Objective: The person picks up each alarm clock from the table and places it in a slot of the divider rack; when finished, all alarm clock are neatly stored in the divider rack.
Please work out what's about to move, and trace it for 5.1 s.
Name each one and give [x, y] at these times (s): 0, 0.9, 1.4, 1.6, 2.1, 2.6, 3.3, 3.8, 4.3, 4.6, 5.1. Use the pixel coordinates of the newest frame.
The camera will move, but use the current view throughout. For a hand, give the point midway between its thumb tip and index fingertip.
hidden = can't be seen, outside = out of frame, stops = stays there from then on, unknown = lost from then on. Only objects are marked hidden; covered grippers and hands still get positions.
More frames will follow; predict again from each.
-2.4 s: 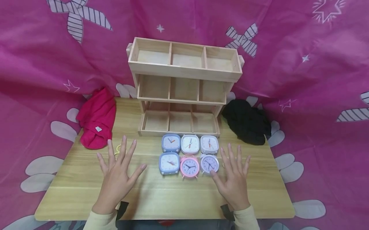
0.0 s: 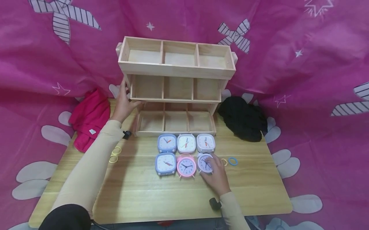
round lavender alarm clock: [206, 163] [210, 137] [200, 121] [198, 121] stops
right hand: [199, 169] [204, 144] [194, 125] [193, 125] [192, 128] [196, 127] [189, 167] [179, 172] [177, 170] [178, 171] [182, 173]

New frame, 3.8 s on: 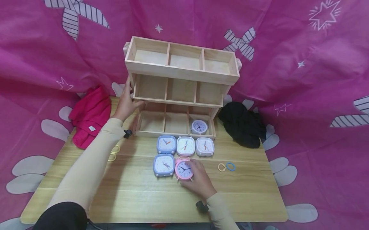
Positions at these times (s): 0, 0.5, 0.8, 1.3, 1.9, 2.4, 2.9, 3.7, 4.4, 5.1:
round pink alarm clock: [184, 169] [183, 169] [184, 170] [189, 173] [192, 141] [181, 125] [176, 124] stops
right hand: [179, 173] [176, 171] [177, 172] [182, 174] [186, 144] [174, 127] [169, 126] [167, 128] [168, 129] [165, 159]

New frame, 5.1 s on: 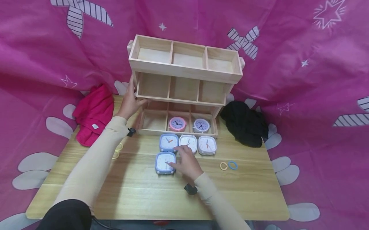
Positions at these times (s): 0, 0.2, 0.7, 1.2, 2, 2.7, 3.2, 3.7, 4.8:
square blue alarm clock: [165, 163] [165, 163] [166, 164] [165, 164] [160, 169] [158, 147] [156, 127] [153, 122] [155, 120]
right hand: [167, 157] [166, 160] [165, 164] [162, 167] [156, 170] [155, 148] [153, 127] [148, 124] [155, 129]

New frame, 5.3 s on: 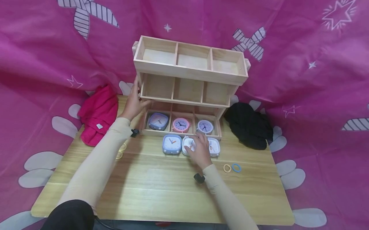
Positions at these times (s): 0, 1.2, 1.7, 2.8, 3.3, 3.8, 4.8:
square pale lavender alarm clock: [212, 147] [210, 146] [210, 146] [220, 125] [214, 98] [214, 93] [214, 93]
right hand: [183, 142] [205, 149] [202, 148] [212, 125] [205, 98] [205, 93] [207, 96]

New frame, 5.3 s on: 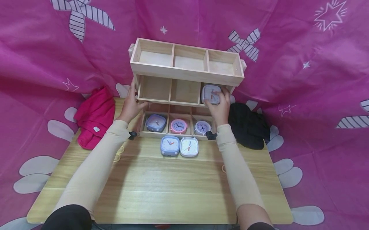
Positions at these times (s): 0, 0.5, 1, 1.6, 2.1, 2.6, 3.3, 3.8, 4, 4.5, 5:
square white alarm clock: [189, 147] [189, 147] [189, 147] [189, 147] [188, 147] [188, 150] [192, 144] [191, 107] [190, 96] [184, 90] [182, 90]
right hand: [205, 97] [201, 122] [192, 150] [191, 150] [187, 148] [184, 150] [188, 144] [189, 108] [188, 97] [179, 91] [177, 94]

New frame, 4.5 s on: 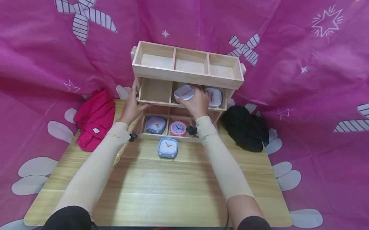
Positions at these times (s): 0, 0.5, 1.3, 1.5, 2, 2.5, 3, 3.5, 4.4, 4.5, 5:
square blue alarm clock: [168, 148] [168, 148] [168, 148] [168, 148] [168, 148] [168, 147] [166, 148] [169, 156] [163, 147] [161, 139] [159, 101]
right hand: [180, 94] [177, 96] [176, 121] [175, 140] [172, 155] [165, 154] [163, 149] [164, 156] [159, 150] [157, 143] [153, 105]

